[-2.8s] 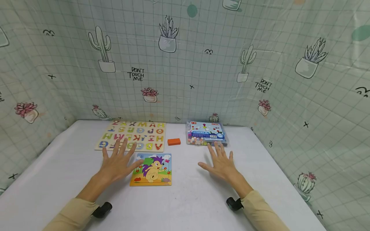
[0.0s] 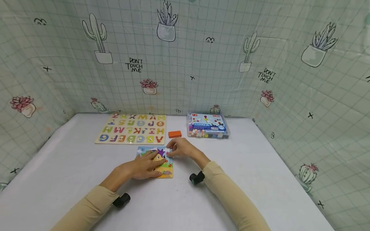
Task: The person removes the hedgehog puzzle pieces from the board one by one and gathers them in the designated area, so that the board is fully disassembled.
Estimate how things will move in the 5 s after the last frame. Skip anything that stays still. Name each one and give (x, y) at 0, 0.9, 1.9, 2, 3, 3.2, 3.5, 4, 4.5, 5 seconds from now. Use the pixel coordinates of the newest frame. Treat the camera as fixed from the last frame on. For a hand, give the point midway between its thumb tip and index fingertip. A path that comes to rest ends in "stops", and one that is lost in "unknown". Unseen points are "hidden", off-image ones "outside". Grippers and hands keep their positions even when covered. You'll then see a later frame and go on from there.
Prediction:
puzzle piece with pink butterfly: (166, 152) (166, 152) (192, 151) (196, 152) (213, 154) stops
right hand: (169, 152) (169, 151) (195, 150) (199, 150) (216, 153) (216, 153) (214, 151) (195, 150) (173, 151) (162, 151)

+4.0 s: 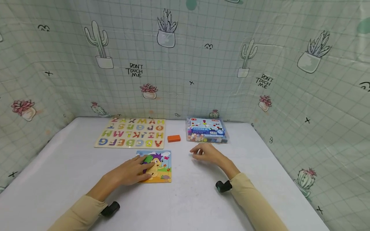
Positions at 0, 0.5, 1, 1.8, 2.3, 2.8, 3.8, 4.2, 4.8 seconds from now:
green and purple puzzle piece: (154, 157) (154, 157) (154, 157) (153, 157) (153, 157) (153, 157) (168, 157) (185, 158) (198, 158)
right hand: (193, 154) (172, 155) (161, 155) (159, 154) (159, 155) (159, 154) (176, 154) (191, 155) (204, 155)

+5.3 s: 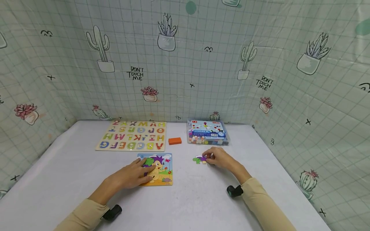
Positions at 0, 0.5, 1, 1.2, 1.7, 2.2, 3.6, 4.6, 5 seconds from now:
puzzle piece with sky and treetop: (143, 157) (143, 157) (143, 157) (143, 157) (143, 157) (143, 157) (143, 158) (144, 158) (156, 156)
right hand: (206, 157) (204, 157) (189, 158) (180, 158) (159, 158) (151, 158) (148, 158) (150, 157) (159, 155)

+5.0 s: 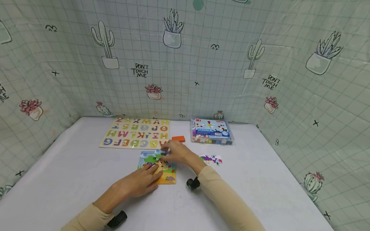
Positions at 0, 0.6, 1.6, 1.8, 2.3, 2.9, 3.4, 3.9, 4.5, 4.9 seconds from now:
puzzle piece with sky and treetop: (160, 155) (183, 155) (191, 158) stops
right hand: (163, 154) (186, 154) (194, 157) (193, 157) (182, 160) (170, 163) stops

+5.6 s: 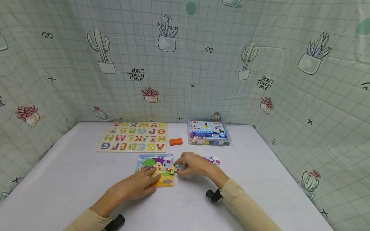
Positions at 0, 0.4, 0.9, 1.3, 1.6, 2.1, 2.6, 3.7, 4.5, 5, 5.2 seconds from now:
puzzle piece with hedgehog face and flower: (173, 170) (191, 169) (211, 170) (216, 171) stops
right hand: (178, 169) (194, 169) (213, 170) (218, 171) (218, 171) (215, 169) (190, 168) (158, 168) (157, 165) (159, 164) (163, 162)

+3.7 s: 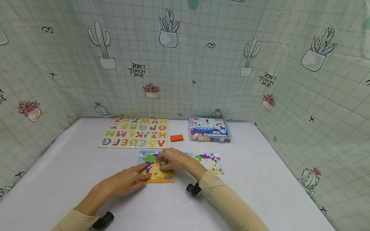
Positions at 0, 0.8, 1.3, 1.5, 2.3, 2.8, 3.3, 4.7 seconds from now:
puzzle piece with hedgehog body: (155, 167) (156, 165) (156, 163) (160, 162) (197, 168) (203, 168) stops
right hand: (159, 164) (158, 162) (160, 160) (164, 159) (199, 165) (205, 166) (207, 166) (155, 166)

